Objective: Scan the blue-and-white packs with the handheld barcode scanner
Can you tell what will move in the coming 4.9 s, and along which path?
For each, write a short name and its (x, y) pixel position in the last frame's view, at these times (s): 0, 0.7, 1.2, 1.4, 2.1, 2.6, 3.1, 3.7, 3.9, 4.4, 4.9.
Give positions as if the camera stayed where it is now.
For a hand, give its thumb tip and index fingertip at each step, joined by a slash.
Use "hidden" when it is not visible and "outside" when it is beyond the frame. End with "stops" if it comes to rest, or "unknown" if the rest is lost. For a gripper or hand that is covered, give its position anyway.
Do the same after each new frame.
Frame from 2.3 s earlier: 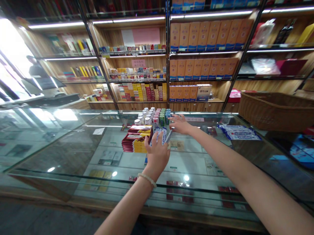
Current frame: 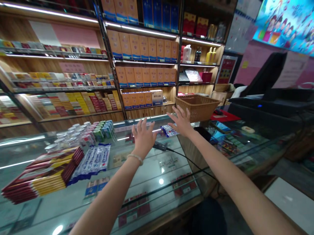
long blue-and-white pack: hidden (174, 125) (175, 125) (175, 125) (175, 126) (171, 124) (142, 127) (133, 135) stops
left hand: (156, 132)/(154, 123) (170, 131)/(169, 125) (170, 135)/(170, 132) (169, 136)/(169, 133) (169, 135)/(169, 134) (163, 125)/(163, 125) (129, 127)/(130, 128) (118, 137)/(121, 137) (120, 138)/(122, 139) (123, 143)/(123, 134) (122, 141)/(123, 141)
right hand: (169, 123)/(167, 113) (181, 125)/(180, 119) (183, 130)/(181, 127) (183, 131)/(180, 128) (184, 131)/(183, 130) (180, 122)/(180, 122) (152, 124)/(152, 123) (143, 135)/(142, 129) (145, 137)/(143, 131) (145, 136)/(144, 131) (144, 137)/(143, 135)

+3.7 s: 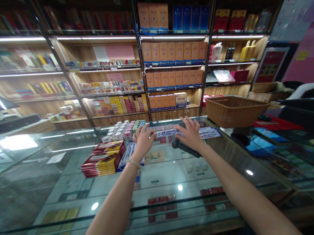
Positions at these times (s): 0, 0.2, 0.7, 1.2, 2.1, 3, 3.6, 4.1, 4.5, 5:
handheld barcode scanner: (183, 146) (183, 146) (183, 146) (183, 146) (183, 146) (183, 146) (179, 142) (182, 135) (178, 134) (173, 140)
long blue-and-white pack: (166, 133) (167, 134) (167, 133) (168, 134) (169, 134) (168, 132) (166, 130) (160, 129) (158, 129) (158, 129)
left hand: (154, 133)/(155, 134) (155, 134)/(156, 135) (158, 139)/(158, 130) (158, 137)/(158, 137) (160, 136)/(161, 137) (160, 138)/(159, 134) (156, 137)/(155, 133) (152, 136)/(151, 132) (150, 136)/(149, 132) (149, 135)/(148, 132)
right hand: (177, 134)/(175, 128) (178, 136)/(176, 130) (178, 135)/(177, 130) (177, 136)/(176, 133) (178, 136)/(176, 131) (172, 140)/(178, 121) (174, 152)/(181, 136) (180, 142)/(182, 135) (176, 141)/(176, 139) (171, 149)/(172, 143)

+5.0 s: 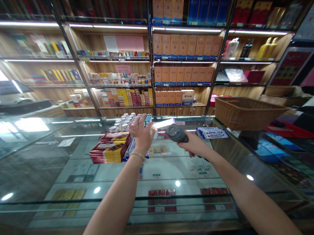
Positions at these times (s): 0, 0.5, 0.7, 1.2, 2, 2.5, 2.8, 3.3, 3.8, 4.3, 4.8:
handheld barcode scanner: (180, 136) (181, 132) (183, 132) (185, 133) (186, 136) (190, 141) stops
long blue-and-white pack: (164, 123) (164, 123) (164, 123) (166, 123) (170, 125) (176, 129) (177, 130) (177, 130) (177, 132) (177, 129) (178, 129)
right hand: (177, 144)/(178, 138) (177, 141)/(179, 133) (181, 140)/(183, 131) (184, 140)/(188, 134) (182, 145)/(186, 137) (185, 134)/(184, 127) (187, 131)/(185, 128) (186, 129)/(186, 130) (183, 134)/(183, 129) (186, 130)/(186, 125) (188, 129)/(189, 124)

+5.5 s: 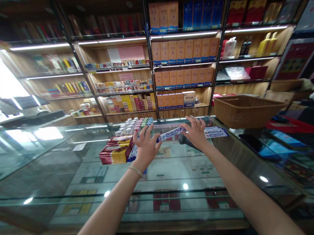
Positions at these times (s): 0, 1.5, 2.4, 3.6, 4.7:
long blue-and-white pack: (170, 134) (150, 149) (150, 147) hidden (148, 144)
left hand: (160, 141)/(159, 136) (146, 158)/(144, 157) (152, 159)/(151, 151) (165, 139)/(161, 127) (197, 129)/(195, 120)
right hand: (182, 130)/(181, 126) (150, 140)/(148, 139) (153, 138)/(150, 135) (171, 129)/(170, 119) (216, 122)/(216, 114)

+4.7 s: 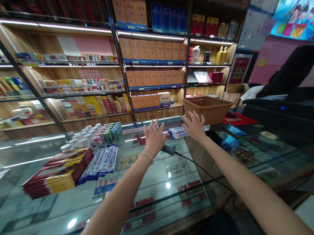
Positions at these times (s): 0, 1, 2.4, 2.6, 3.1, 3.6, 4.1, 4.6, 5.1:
long blue-and-white pack: hidden (183, 128) (182, 128) (182, 128) (180, 128) (153, 130) (142, 137) (143, 139) (143, 140)
left hand: (166, 133)/(164, 124) (175, 136)/(175, 132) (174, 136)/(175, 134) (174, 136)/(174, 135) (171, 131)/(171, 132) (141, 131)/(141, 133) (128, 140)/(129, 141) (129, 141)/(128, 139) (134, 144)/(135, 139)
right hand: (184, 124)/(183, 116) (191, 130)/(189, 125) (192, 133)/(191, 132) (191, 133)/(190, 132) (190, 128)/(189, 128) (165, 128)/(166, 127) (154, 134)/(154, 135) (154, 135)/(155, 136) (151, 137)/(152, 139)

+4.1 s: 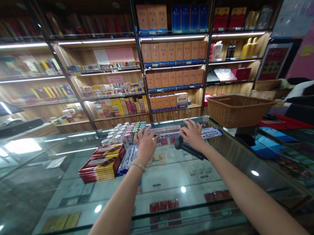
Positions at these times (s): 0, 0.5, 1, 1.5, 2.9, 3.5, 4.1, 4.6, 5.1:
handheld barcode scanner: (187, 148) (187, 148) (187, 148) (187, 148) (187, 148) (187, 148) (183, 142) (186, 137) (190, 131)
left hand: (156, 137)/(157, 138) (157, 138)/(156, 136) (162, 141)/(163, 137) (162, 141)/(164, 139) (162, 142)/(163, 137) (163, 143)/(164, 138) (158, 139)/(159, 135) (156, 139)/(156, 135) (156, 139)/(156, 135)
right hand: (180, 133)/(180, 134) (181, 133)/(181, 135) (178, 135)/(178, 137) (180, 133)/(179, 138) (178, 136)/(177, 137) (178, 136)/(177, 136) (178, 152)/(186, 137) (185, 144)/(186, 139) (186, 138)/(185, 138)

